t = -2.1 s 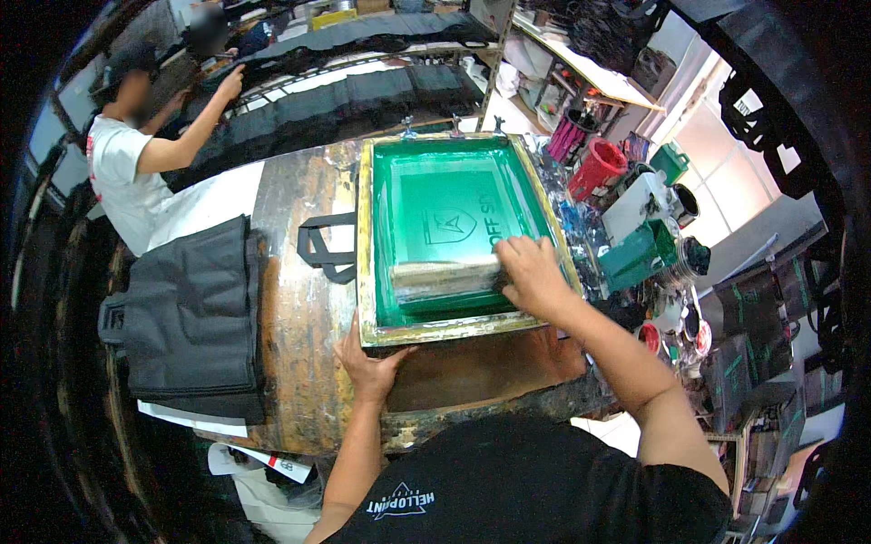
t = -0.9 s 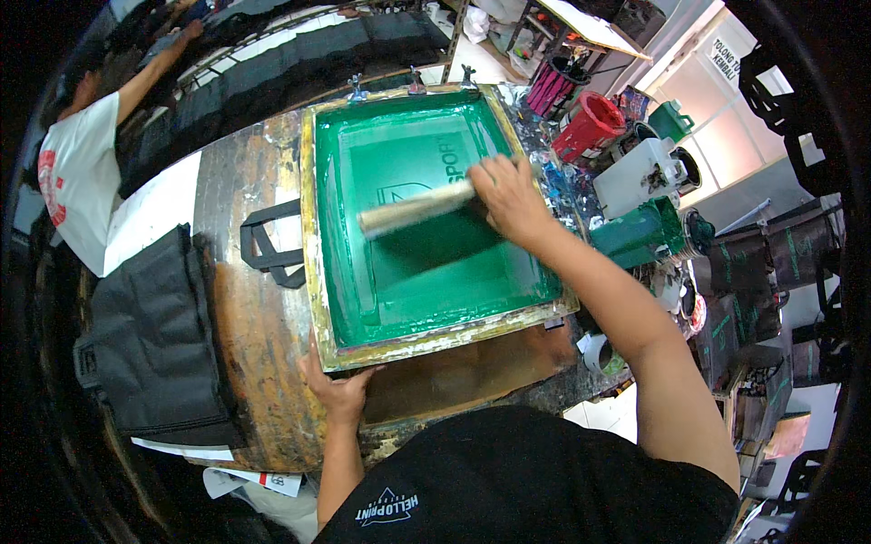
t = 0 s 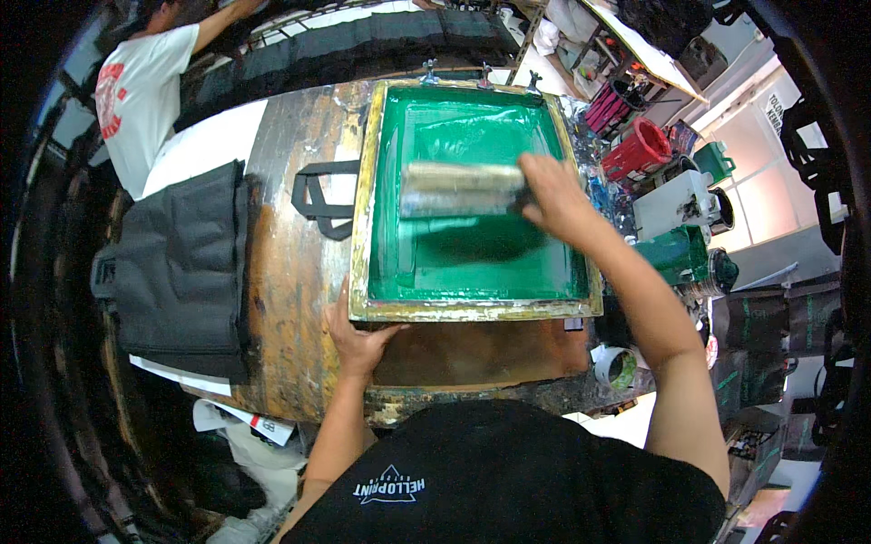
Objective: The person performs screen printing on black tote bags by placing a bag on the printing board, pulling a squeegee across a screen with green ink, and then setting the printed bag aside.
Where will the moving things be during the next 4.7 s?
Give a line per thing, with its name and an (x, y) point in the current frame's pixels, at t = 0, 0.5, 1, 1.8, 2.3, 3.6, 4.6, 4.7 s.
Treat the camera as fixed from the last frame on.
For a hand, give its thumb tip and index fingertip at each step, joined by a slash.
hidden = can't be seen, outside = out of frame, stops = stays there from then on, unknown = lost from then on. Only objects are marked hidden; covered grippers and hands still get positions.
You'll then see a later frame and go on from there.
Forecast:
wooden squeegee: (470, 188) (460, 260) (464, 127) (452, 82) (444, 101) (452, 94) (471, 99) (469, 99)
left hand: (406, 326)/(347, 277) (411, 325)/(352, 275) (413, 331)/(353, 279) (411, 333)/(354, 281) (407, 333)/(351, 283) (391, 325)/(348, 289) (452, 103)/(412, 93) (451, 102)/(412, 92)
right hand: (527, 205)/(520, 166) (512, 276)/(505, 246) (497, 150)/(495, 120) (490, 96)/(485, 74) (481, 105)/(472, 84) (493, 102)/(484, 81) (509, 114)/(505, 90) (509, 114)/(505, 90)

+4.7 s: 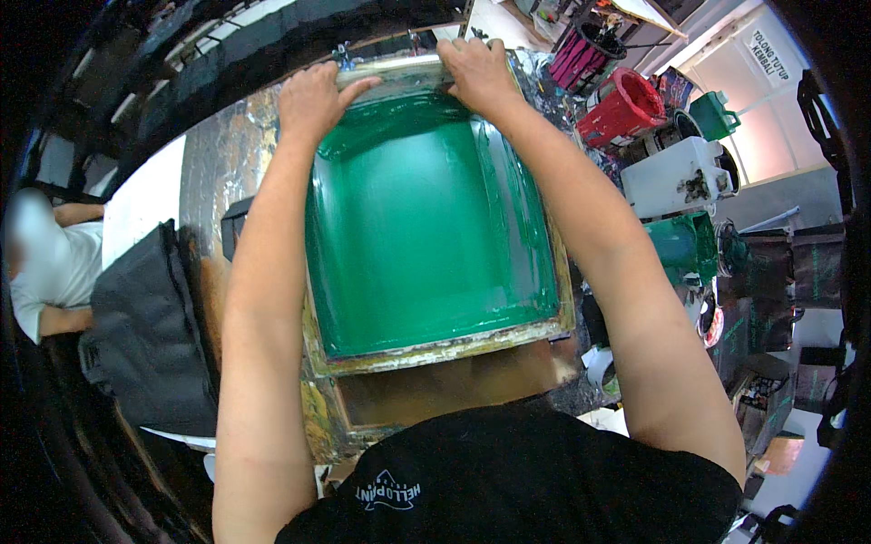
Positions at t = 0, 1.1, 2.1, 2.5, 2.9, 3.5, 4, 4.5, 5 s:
wooden squeegee: (399, 76) (436, 316) (428, 338) (375, 152) outside outside outside outside outside
screen printing frame with green ink: (426, 220) (426, 220) (427, 212) (404, 193) (362, 70) (347, 66) (321, 66) (394, 32) (357, 33)
black tote bag: (235, 227) (235, 227) (235, 227) (235, 227) (418, 195) (266, 232) (152, 155) stops
black tote bag: (147, 333) (147, 333) (147, 333) (147, 333) (147, 333) (147, 333) (147, 333) (150, 349) (124, 344)
left hand: (376, 87)/(329, 86) (416, 327)/(362, 327) (336, 359)/(279, 329) (222, 310)/(147, 285) (324, 310)/(276, 280) (117, 290)/(120, 270) (185, 379)/(166, 367) (205, 376)/(177, 365) (150, 380)/(144, 363)
right hand: (453, 83)/(442, 56) (508, 296)/(499, 282) (496, 333)/(492, 303) (465, 131)/(568, 83) unknown

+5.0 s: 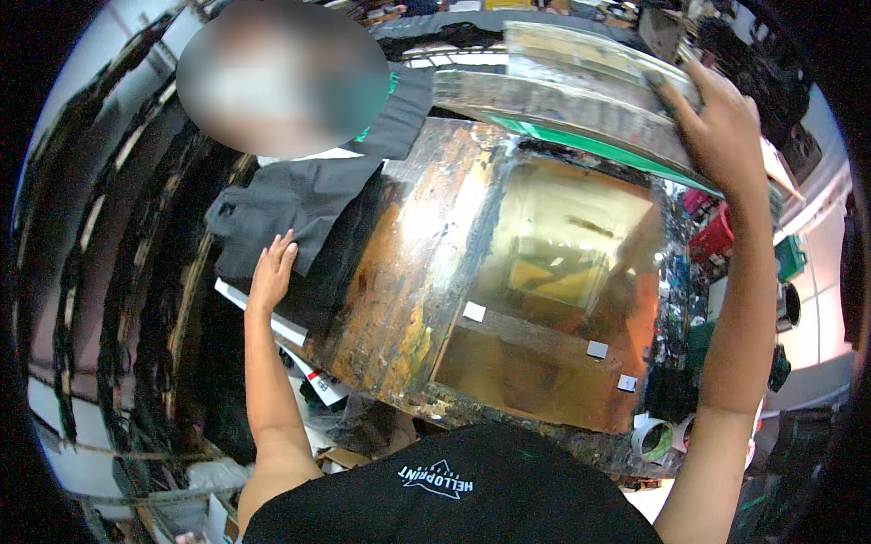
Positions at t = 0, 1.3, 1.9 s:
wooden squeegee: (599, 61) (601, 87) (574, 233)
screen printing frame with green ink: (585, 120) (600, 133) (587, 213)
black tote bag: (293, 207) (576, 258) (538, 310)
left hand: (293, 244)/(291, 234) (610, 379)/(615, 319) (481, 277)/(458, 236)
right hand: (664, 96)/(687, 65) (640, 66)/(676, 80) (626, 271)/(650, 227)

